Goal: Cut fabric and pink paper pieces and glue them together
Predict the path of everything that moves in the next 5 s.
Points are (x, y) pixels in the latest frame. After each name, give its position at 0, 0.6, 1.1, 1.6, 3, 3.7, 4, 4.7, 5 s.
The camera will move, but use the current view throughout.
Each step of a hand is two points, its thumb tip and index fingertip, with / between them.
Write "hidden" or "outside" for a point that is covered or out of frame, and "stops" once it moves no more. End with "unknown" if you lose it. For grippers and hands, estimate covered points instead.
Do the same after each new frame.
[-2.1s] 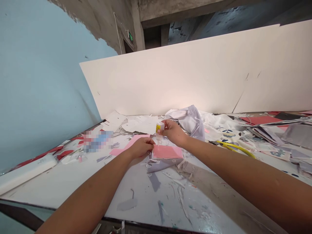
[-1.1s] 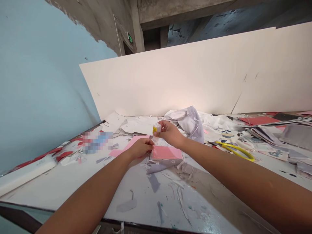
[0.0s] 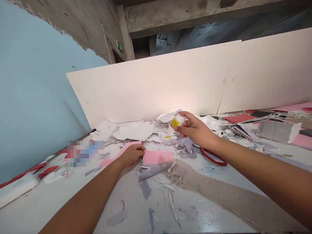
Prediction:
small glue bottle with yellow label: (177, 122) (196, 144) (191, 152) hidden (192, 153) hidden hidden hidden (191, 152)
pink paper rectangle: (158, 157) (158, 157) (158, 157) (157, 157) (154, 147) (160, 150) (160, 150) (171, 148) (177, 178)
left hand: (144, 153)/(145, 154) (145, 153)/(145, 153) (146, 153)/(146, 153) (146, 152)/(146, 153) (141, 144)/(141, 145) (143, 145)/(144, 146) (143, 145)/(144, 146) (134, 134)/(133, 133) (133, 134)/(132, 135)
right hand: (175, 129)/(176, 120) (198, 138)/(204, 142) (195, 157)/(197, 153) (190, 166)/(184, 150) (197, 161)/(206, 158) (175, 156)/(174, 158) (177, 155)/(178, 156) (182, 151)/(179, 154) (193, 173)/(195, 177)

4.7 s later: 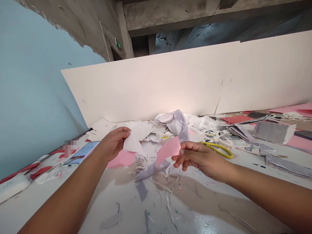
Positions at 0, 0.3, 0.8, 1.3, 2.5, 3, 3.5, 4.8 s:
pink paper rectangle: (169, 149) (174, 180) (206, 150) (216, 152) (208, 155) (212, 154) (194, 163) (160, 169)
lavender fabric strip: (151, 170) (151, 170) (166, 166) (159, 165) (140, 138) (161, 177) (156, 143) (147, 149)
left hand: (131, 134)/(130, 133) (130, 135)/(129, 135) (166, 170)/(162, 172) (165, 151)/(157, 157) (139, 137)/(138, 137) (168, 159)/(168, 162) (152, 153)/(158, 150) (147, 143)/(153, 142)
right hand: (180, 152)/(177, 155) (191, 175)/(193, 179) (216, 147)/(216, 155) (226, 147)/(225, 157) (220, 153)/(219, 160) (224, 150)/(224, 159) (201, 163)/(205, 170) (177, 168)/(176, 166)

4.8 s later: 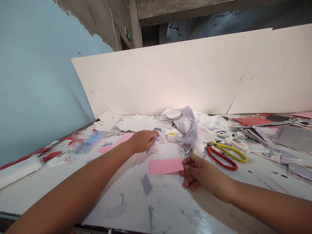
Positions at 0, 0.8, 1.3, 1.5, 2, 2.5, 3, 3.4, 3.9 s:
pink paper rectangle: (166, 166) (171, 170) stops
lavender fabric strip: (153, 144) (149, 143) (143, 136) (144, 139) (151, 131) (167, 127) (164, 126) (166, 140) (170, 158)
left hand: (154, 138)/(159, 137) (155, 128)/(155, 129) (144, 129)/(143, 132) (147, 130)/(147, 134) (142, 137)/(141, 142) (157, 139)/(159, 128) (152, 127)/(150, 130) (150, 135)/(149, 141) (152, 155)/(154, 157)
right hand: (184, 167)/(184, 164) (165, 132)/(157, 129) (158, 135)/(156, 116) (154, 132)/(151, 123) (165, 128)/(160, 124) (169, 120)/(165, 120) (175, 118)/(177, 117) (185, 138)/(188, 144) (192, 168)/(190, 170)

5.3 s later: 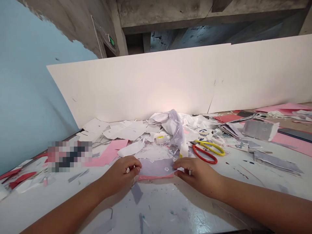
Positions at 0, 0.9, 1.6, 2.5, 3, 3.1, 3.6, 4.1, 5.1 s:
left hand: (138, 166)/(141, 172) (138, 172)/(141, 177) (138, 172)/(142, 177) (138, 173)/(140, 178) (137, 171)/(139, 176) (135, 169)/(138, 174) (140, 171)/(142, 168) (139, 171)/(142, 170) (140, 179)/(143, 180)
right hand: (179, 172)/(173, 172) (178, 173)/(172, 174) (177, 173)/(171, 173) (176, 173)/(173, 176) (176, 173)/(172, 174) (176, 173)/(171, 174) (175, 175)/(170, 174) (176, 175)/(171, 175) (168, 177)/(173, 180)

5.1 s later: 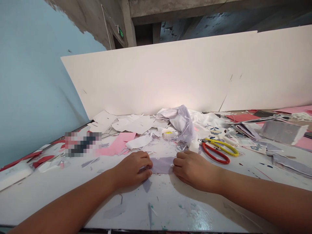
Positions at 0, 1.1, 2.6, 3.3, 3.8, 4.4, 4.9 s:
pink paper rectangle: hidden (157, 157) (153, 148) (158, 151) (159, 152) (157, 155) (157, 155)
lavender fabric strip: (162, 165) (157, 160) (174, 149) (159, 161) (158, 162) hidden hidden
left hand: (150, 171)/(152, 172) (152, 171)/(153, 148) (142, 147)/(138, 137) (145, 149)/(142, 144) (145, 150)/(141, 148) (147, 151)/(144, 144) (147, 150)/(143, 146)
right hand: (178, 172)/(182, 175) (173, 156)/(175, 159) (167, 162)/(165, 146) (169, 149)/(171, 152) (168, 150)/(177, 154) (167, 152)/(170, 155) (171, 148)/(176, 155)

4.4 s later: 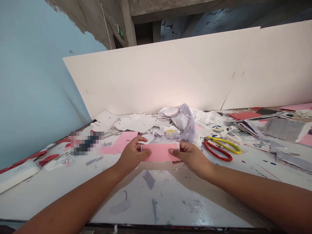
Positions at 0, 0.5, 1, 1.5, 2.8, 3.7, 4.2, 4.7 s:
lavender fabric strip: hidden hidden hidden (160, 141) (161, 159) (162, 144) (164, 145) (163, 153)
left hand: (150, 149)/(147, 142) (151, 148)/(146, 145) (150, 147)/(145, 143) (149, 148)/(145, 142) (148, 147)/(145, 142) (155, 155)/(150, 143) (159, 156)/(150, 143) unknown
right hand: (170, 149)/(173, 153) (174, 146)/(180, 153) (173, 148)/(182, 154) (172, 150)/(173, 151) (173, 148)/(177, 152) (168, 157)/(170, 153) (166, 160)/(172, 148) (169, 157)/(173, 144)

